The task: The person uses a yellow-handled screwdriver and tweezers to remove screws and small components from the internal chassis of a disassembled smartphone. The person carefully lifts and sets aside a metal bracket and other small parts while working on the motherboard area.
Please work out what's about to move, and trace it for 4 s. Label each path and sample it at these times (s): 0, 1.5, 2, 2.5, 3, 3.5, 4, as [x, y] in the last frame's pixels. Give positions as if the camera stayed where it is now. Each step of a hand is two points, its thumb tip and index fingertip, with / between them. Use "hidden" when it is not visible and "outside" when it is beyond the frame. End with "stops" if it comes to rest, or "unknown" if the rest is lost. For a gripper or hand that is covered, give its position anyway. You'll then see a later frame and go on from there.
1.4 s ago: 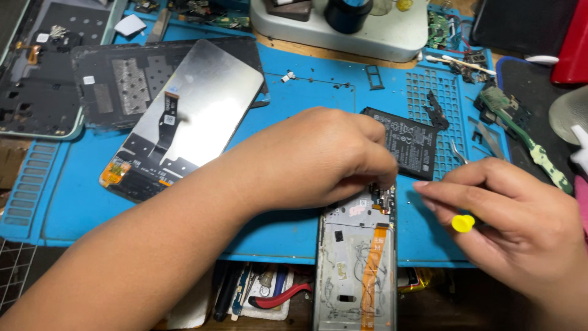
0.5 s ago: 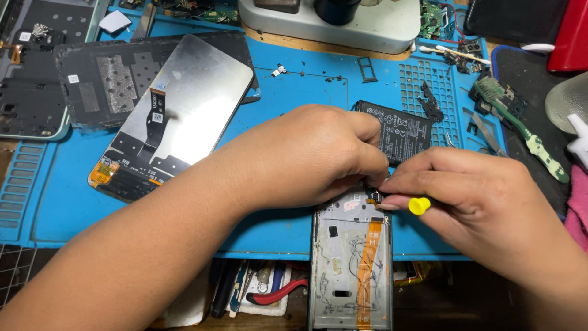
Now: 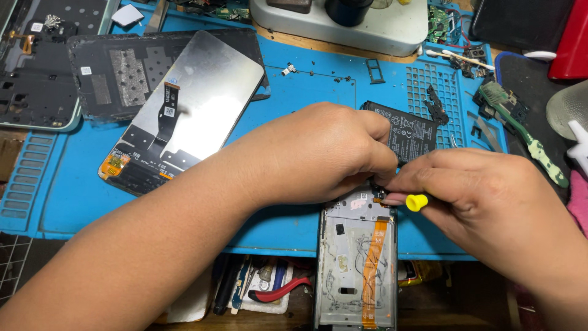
black screwdriver with yellow cap: [422, 201] [428, 188] [509, 169] [489, 169] [485, 217] [559, 176] [433, 202]
left hand: [369, 187]/[376, 178] [364, 190]/[387, 194] [365, 200]/[376, 204] [365, 200]/[380, 204] [361, 203]/[387, 204] [359, 194]/[372, 194] [380, 193]/[377, 175]
right hand: [404, 208]/[395, 187] [417, 193]/[406, 175] [535, 170]/[477, 172] [441, 180]/[460, 164] [421, 209]/[443, 199] [495, 176]/[487, 161] [409, 220]/[404, 175]

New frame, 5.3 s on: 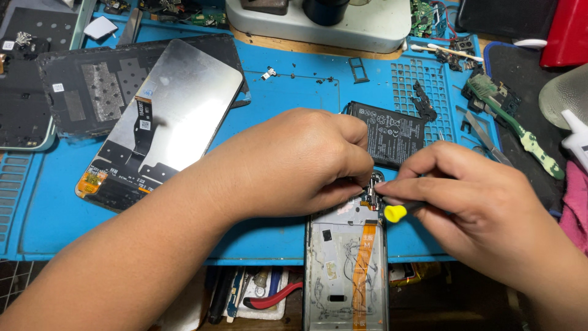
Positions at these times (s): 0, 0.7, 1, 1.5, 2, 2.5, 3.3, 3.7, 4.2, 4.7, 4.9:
black screwdriver with yellow cap: [409, 208] [400, 254] [445, 219] [420, 195] [444, 199] [492, 183] [476, 203] [465, 227] [467, 189] [505, 184] [517, 195]
left hand: [357, 194]/[351, 185] [348, 193]/[342, 184] [347, 195]/[338, 186] [346, 198]/[363, 181] [350, 209]/[364, 202] [342, 210]/[350, 204] [340, 215]/[338, 210] [343, 215]/[345, 208] [344, 214]/[350, 208] [347, 216]/[356, 210] [358, 210]/[370, 200]
right hand: [418, 210]/[389, 191] [408, 248]/[372, 207] [417, 214]/[403, 183] [414, 203]/[390, 188] [418, 204]/[403, 189] [491, 192]/[448, 188] [430, 210]/[428, 201] [415, 223]/[417, 210] [431, 197]/[422, 191] [480, 191]/[462, 187] [500, 201]/[475, 195]

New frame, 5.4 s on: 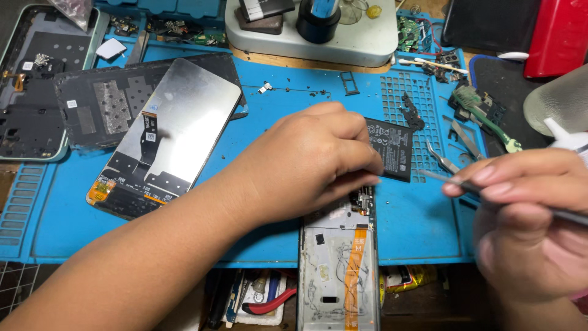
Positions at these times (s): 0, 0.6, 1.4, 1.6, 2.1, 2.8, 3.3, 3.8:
black screwdriver with yellow cap: [519, 203] [547, 183] [420, 305] [401, 316] [437, 223] [424, 217] [423, 217] [415, 207]
open phone chassis with orange ribbon cable: [338, 258] [338, 258] [335, 267] [335, 264] [383, 243] stops
left hand: [375, 187]/[372, 171] [361, 86]/[362, 82] [337, 208]/[359, 178] [332, 204]/[352, 175] [312, 252]/[322, 207] [320, 247]/[331, 236] [293, 232]/[280, 221] [317, 243]/[320, 223]
right hand: [528, 211]/[495, 195] [550, 176]/[517, 180] [400, 322]/[406, 282] [376, 327]/[392, 285] [441, 235]/[409, 203] [430, 226]/[396, 200] [429, 225]/[395, 197] [418, 206]/[390, 192]

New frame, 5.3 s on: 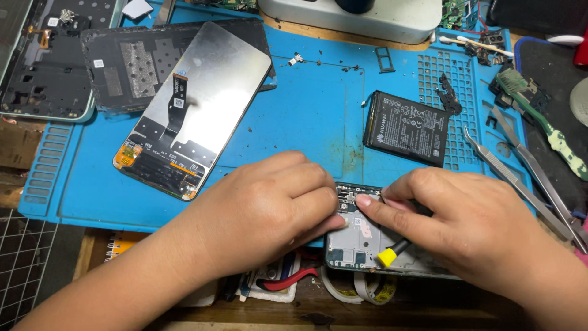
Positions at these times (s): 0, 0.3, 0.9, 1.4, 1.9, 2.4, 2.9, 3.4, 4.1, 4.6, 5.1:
black screwdriver with yellow cap: [401, 246] [398, 248] [408, 244] [498, 142] [449, 82] outside [511, 30] [506, 31] [571, 17] [467, 256] [449, 255]
left hand: [340, 227]/[321, 212] [318, 219]/[343, 194] [312, 222]/[345, 201] [319, 221]/[346, 200] [313, 223]/[346, 201] [304, 223]/[345, 200] [308, 225]/[344, 202] [312, 226]/[346, 203] [297, 226]/[343, 203] [311, 224]/[343, 201] [311, 224]/[342, 200]
right hand: [395, 222]/[362, 203] [391, 220]/[365, 203] [404, 222]/[364, 204] [442, 136]/[444, 108] [422, 88]/[415, 61] outside/[515, 13] [506, 17]/[526, 9] [497, 20]/[517, 11] outside/[563, 34] [465, 263]/[487, 248] [440, 261]/[451, 246]

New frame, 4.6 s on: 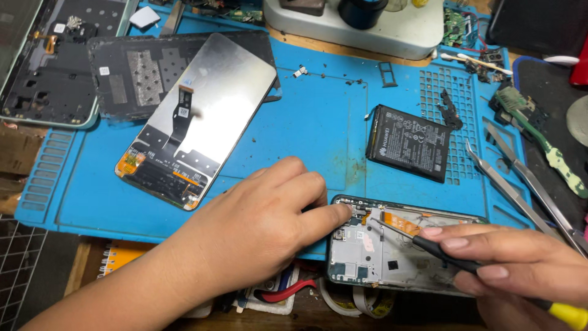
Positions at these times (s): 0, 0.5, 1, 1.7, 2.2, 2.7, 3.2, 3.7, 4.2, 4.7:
black screwdriver with yellow cap: [469, 266] [450, 265] [452, 262] [452, 271] [480, 265] [476, 284] [489, 287] [496, 281] [514, 244] [488, 228]
left hand: [315, 232]/[347, 210] [316, 232]/[346, 209] [316, 232]/[345, 209] [316, 234]/[345, 209] [366, 243]/[350, 222] [369, 244]/[367, 231] [369, 254]/[374, 238] [375, 259]/[377, 221] [369, 251]/[369, 228] [343, 241]/[355, 218]
right hand: [467, 273]/[488, 258] [442, 271]/[453, 256] [442, 271]/[454, 254] [455, 281]/[444, 265] [482, 268]/[512, 264] [472, 287]/[502, 285] [495, 290]/[528, 281] [503, 292]/[531, 274] [528, 256]/[562, 229] [467, 233]/[546, 177]

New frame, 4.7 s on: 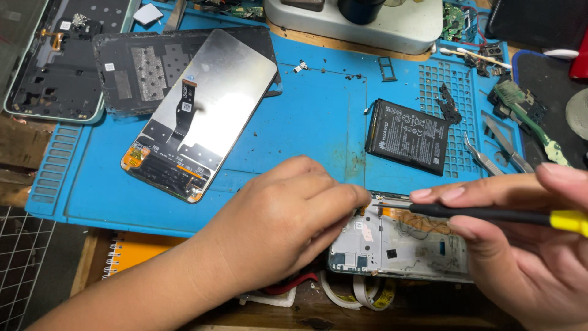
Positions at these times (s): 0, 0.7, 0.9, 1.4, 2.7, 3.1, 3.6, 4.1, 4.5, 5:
black screwdriver with yellow cap: [487, 213] [449, 210] [444, 213] [420, 203] [413, 195] [420, 205] [418, 203] [415, 200] [420, 209] [427, 199]
right hand: [467, 220]/[543, 161] [434, 221]/[482, 161] [425, 224]/[466, 161] [395, 228]/[424, 186] [385, 222]/[405, 177] [365, 238]/[415, 176] [388, 244]/[405, 194] [385, 227]/[413, 178] [377, 233]/[429, 181] [399, 217]/[456, 160]

